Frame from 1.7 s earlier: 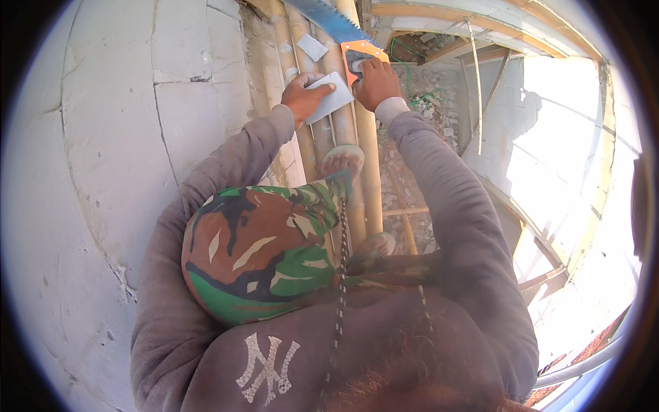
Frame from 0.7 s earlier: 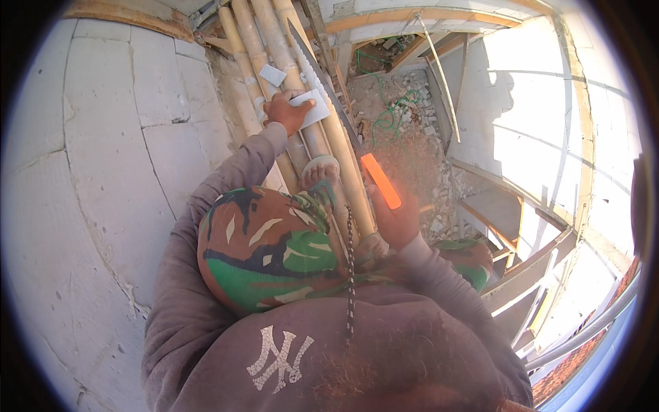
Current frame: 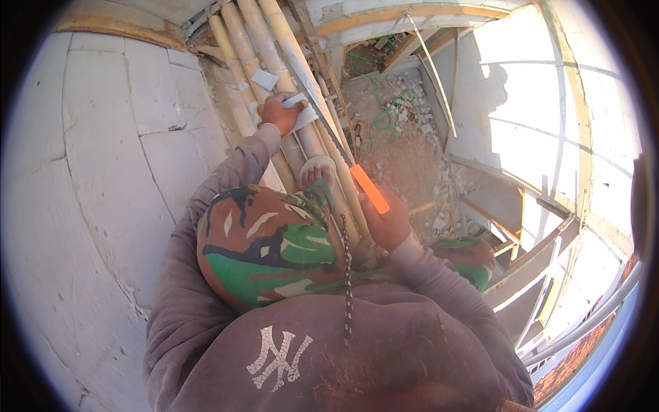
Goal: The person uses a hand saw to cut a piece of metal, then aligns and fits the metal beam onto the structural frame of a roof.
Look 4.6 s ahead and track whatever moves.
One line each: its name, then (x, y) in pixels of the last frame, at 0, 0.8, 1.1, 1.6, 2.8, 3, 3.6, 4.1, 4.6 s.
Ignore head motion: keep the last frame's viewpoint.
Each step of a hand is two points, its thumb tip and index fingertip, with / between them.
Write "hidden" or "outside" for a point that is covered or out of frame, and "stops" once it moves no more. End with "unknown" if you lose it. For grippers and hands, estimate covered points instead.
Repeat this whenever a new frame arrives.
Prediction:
hand saw with orange handle: (332, 134) (329, 127) (339, 144) (330, 125) (281, 57) (282, 60) (302, 87) (306, 90) (308, 96)
white concrete block slab: (300, 110) (300, 109) (298, 110) (295, 93) (264, 56) (263, 55) stops
left hand: (303, 104)/(292, 98) (304, 105)/(292, 98) (303, 105)/(291, 99) (299, 112)/(284, 79) (272, 71)/(248, 47) stops
right hand: (363, 197)/(370, 201) (358, 181)/(365, 188) (367, 200)/(373, 205) (358, 176)/(366, 176) (306, 89)/(314, 70) (311, 97)/(317, 77) (337, 136)/(343, 112) (341, 138)/(345, 115) (349, 149)/(353, 125)

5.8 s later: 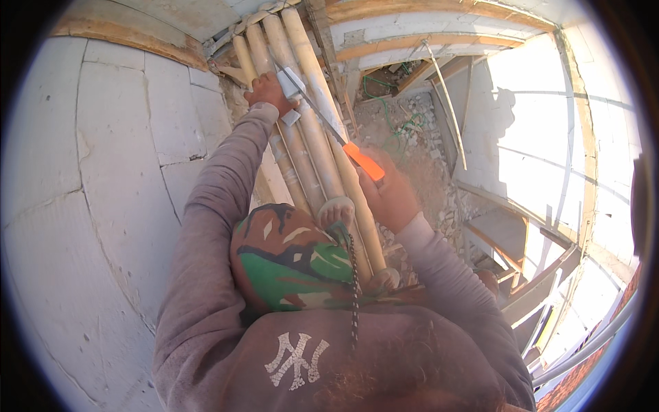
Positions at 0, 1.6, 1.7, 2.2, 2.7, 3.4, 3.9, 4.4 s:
hand saw with orange handle: (327, 126) (341, 131) (341, 130) (338, 122) (336, 125) (344, 143) (359, 160) (364, 158)
white concrete block slab: (288, 84) (288, 81) (285, 82) (290, 83) (288, 84) (282, 90) (292, 125) (292, 124)
left hand: (295, 104)/(271, 78) (292, 100)/(288, 64) (289, 99)/(285, 66) (292, 100)/(289, 69) (292, 99)/(287, 67) (289, 101)/(274, 74) (301, 133)/(280, 108) (302, 130)/(283, 108)
right hand: (363, 176)/(368, 153) (378, 186)/(382, 163) (383, 185)/(384, 161) (377, 172)/(379, 149) (373, 172)/(376, 150) (380, 209)/(374, 182) (417, 219)/(410, 198) (419, 209)/(414, 191)

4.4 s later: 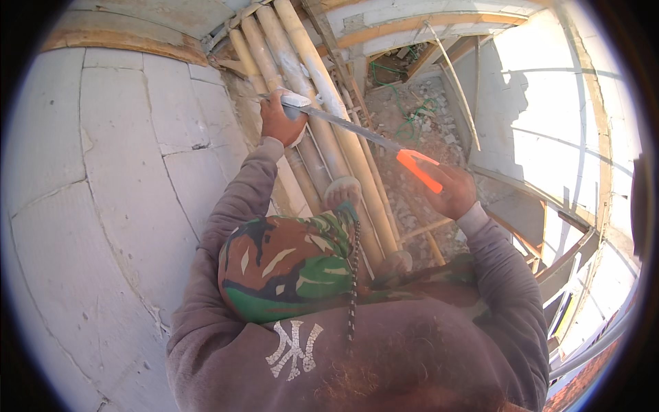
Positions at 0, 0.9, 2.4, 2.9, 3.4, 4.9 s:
hand saw with orange handle: (367, 134) (354, 131) (364, 113) (384, 87) (337, 115) (336, 116)
white concrete block slab: (293, 106) (289, 124) stops
small white concrete piece: hidden (274, 94) (277, 79) (278, 68) (284, 67) (292, 68)
left hand: (305, 113)/(284, 92) (283, 95)/(260, 87) (267, 78)/(266, 78) (279, 72)/(279, 68) (290, 70)/(273, 58) (287, 63)/(281, 64)
right hand: (428, 186)/(421, 166) (421, 191)/(400, 178) (430, 179)/(414, 163) (437, 162)/(442, 143) (380, 173)/(386, 155) (381, 171)/(384, 152)

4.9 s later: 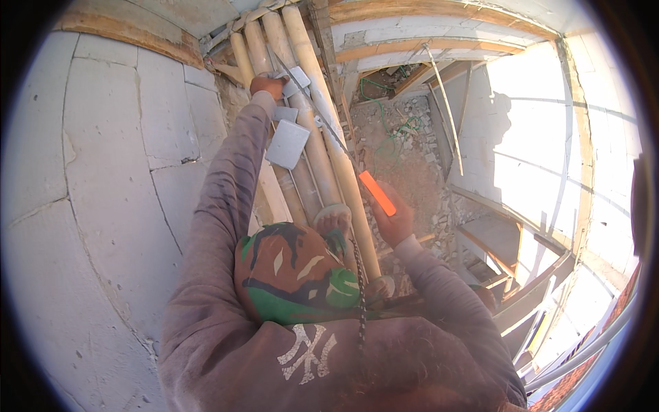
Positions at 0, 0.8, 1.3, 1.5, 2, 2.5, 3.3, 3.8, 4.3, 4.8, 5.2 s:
hand saw with orange handle: (338, 142) (339, 140) (339, 144) (340, 133) (339, 131) (335, 138) (338, 130) (325, 113) (306, 88) stops
small white concrete piece: (295, 81) (298, 80) (296, 79) (304, 78) (304, 78) (293, 76) (305, 78) (287, 79) (266, 95) (326, 130) (361, 167)
left hand: (291, 75)/(283, 76) (289, 76)/(281, 76) (288, 77)/(280, 75) (293, 77)/(285, 75) (293, 77)/(284, 75) (283, 76)/(275, 76) (292, 78)/(283, 78) (278, 75)/(272, 73) (242, 95)/(250, 93) (306, 118)/(315, 114) (344, 157)/(347, 149)
right hand: (376, 202)/(381, 184) (370, 198)/(375, 180) (372, 200)/(377, 181) (372, 192)/(376, 174) (373, 192)/(376, 174) (372, 197)/(373, 178) (369, 188)/(372, 170) (363, 175)/(370, 153) (334, 158)/(325, 132) (325, 132)/(323, 127) (353, 169)/(349, 157)

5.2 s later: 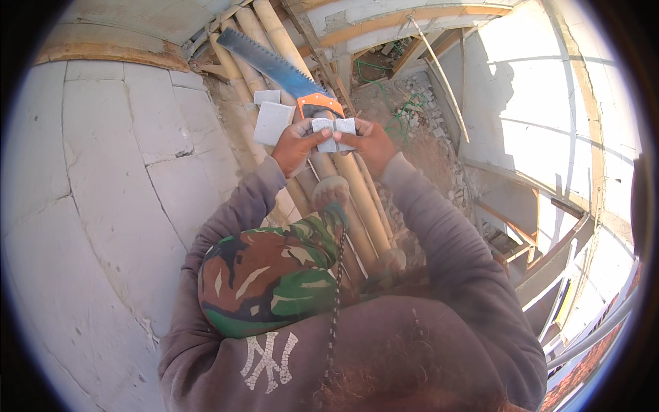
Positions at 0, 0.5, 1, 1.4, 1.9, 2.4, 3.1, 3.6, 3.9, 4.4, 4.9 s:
small white concrete piece: (345, 134) (390, 119) (443, 102) (542, 95) hidden hidden hidden hidden hidden hidden hidden
small white concrete piece: (324, 134) (328, 141) (308, 116) (282, 87) outside hidden hidden hidden hidden hidden hidden
silver metal beam: hidden hidden hidden hidden (565, 55) (565, 55) (565, 55) (565, 55) (565, 55) (329, 210) (320, 344)
left hand: (326, 127)/(331, 119) (322, 121)/(342, 130) (309, 94)/(322, 100) (286, 59)/(294, 65) outside unknown
right hand: (336, 136)/(332, 127) (395, 125)/(395, 107) (452, 107)/(442, 86) (546, 87)/(540, 82) unknown

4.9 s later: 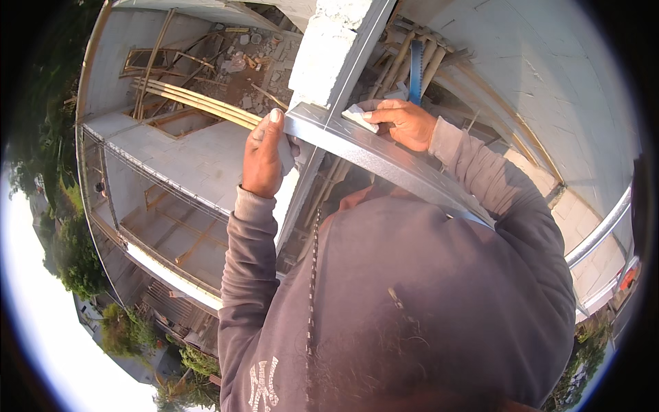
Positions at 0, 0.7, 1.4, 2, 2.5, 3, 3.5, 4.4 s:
small white concrete piece: (360, 117) (343, 117) (329, 114) (318, 105) stops
silver metal beam: (402, 169) (387, 172) (385, 173) (386, 166) (391, 156) (395, 149) (399, 147) (393, 149)
left hand: (276, 113)/(296, 128) (285, 110)/(293, 129) (284, 110)/(292, 128) (286, 109)/(292, 127) (288, 108)/(296, 125) (293, 106)/(299, 123) (295, 105)/(301, 121) (285, 105)/(296, 119)
right hand: (368, 113)/(357, 116) (353, 111)/(340, 122) (340, 111)/(333, 122) (337, 106)/(330, 110) (336, 106)/(333, 115) (341, 106)/(334, 112) (338, 104)/(331, 110) (348, 105)/(340, 106)

